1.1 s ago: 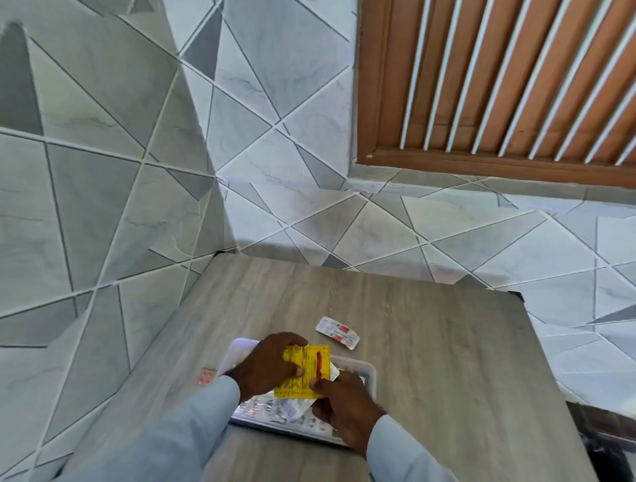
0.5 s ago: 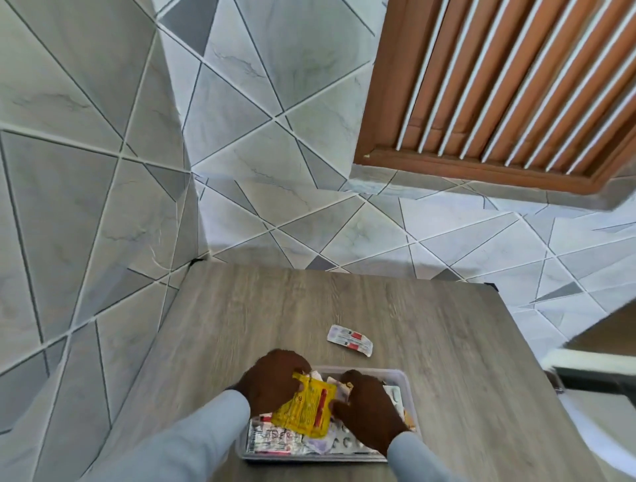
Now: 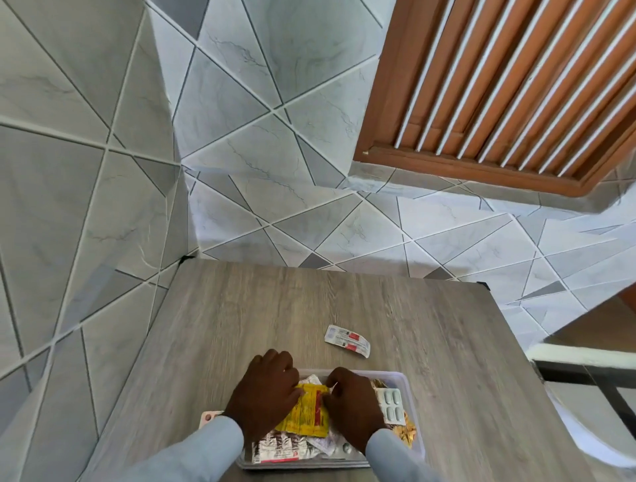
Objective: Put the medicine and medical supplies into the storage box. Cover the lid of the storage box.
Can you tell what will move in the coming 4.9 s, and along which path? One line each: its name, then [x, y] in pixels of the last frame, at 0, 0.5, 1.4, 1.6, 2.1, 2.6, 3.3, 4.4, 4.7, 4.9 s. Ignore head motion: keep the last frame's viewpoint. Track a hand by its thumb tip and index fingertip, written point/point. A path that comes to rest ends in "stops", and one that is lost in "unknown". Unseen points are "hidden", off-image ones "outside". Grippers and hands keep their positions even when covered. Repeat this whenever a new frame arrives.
yellow medicine packet: [306, 410] [292, 397] [292, 397] [292, 397] [292, 397] [292, 397] [292, 397] hidden hidden hidden
white blister pack with red label: [348, 340] [341, 336] [385, 380] [382, 388] [416, 380] [416, 380] [416, 380] hidden hidden hidden
small pink blister pack: [210, 418] [224, 423] [336, 382] [357, 404] [391, 380] [391, 380] [391, 380] hidden hidden hidden
clear plastic storage box: [330, 421] [330, 421] [330, 421] [330, 421] [330, 421] [380, 411] [375, 390] [406, 449] [406, 449] hidden
dark grey box lid: [324, 464] [324, 464] [324, 464] [324, 464] [324, 464] [315, 444] [204, 349] [336, 378] [338, 395] [344, 386]
left hand: [302, 395]/[291, 394] [215, 439]/[223, 396] [335, 406]/[335, 392] [362, 412]/[364, 403] [234, 391]/[238, 382] [255, 441]/[254, 434] [142, 305]/[114, 314] [298, 361]/[287, 360] [256, 393]/[256, 384] [265, 382]/[267, 368]
right hand: [322, 393]/[322, 389] [349, 350]/[349, 328] [387, 411]/[386, 386] [373, 422]/[377, 397] [417, 427]/[414, 424] [463, 414]/[456, 425] [447, 402]/[437, 408] [396, 357]/[380, 357] [415, 375]/[399, 373] [420, 373]/[412, 373]

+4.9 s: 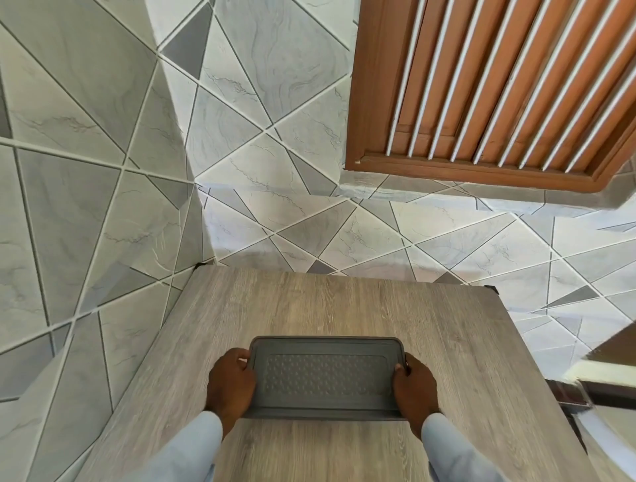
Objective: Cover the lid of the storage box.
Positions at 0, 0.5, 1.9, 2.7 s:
left hand: [245, 365]/[250, 354] [253, 367]/[255, 356] [335, 374]/[325, 339] [296, 368]/[283, 334]
right hand: [399, 366]/[391, 367] [402, 371]/[397, 362] [354, 367]/[363, 338] [357, 361]/[372, 343]

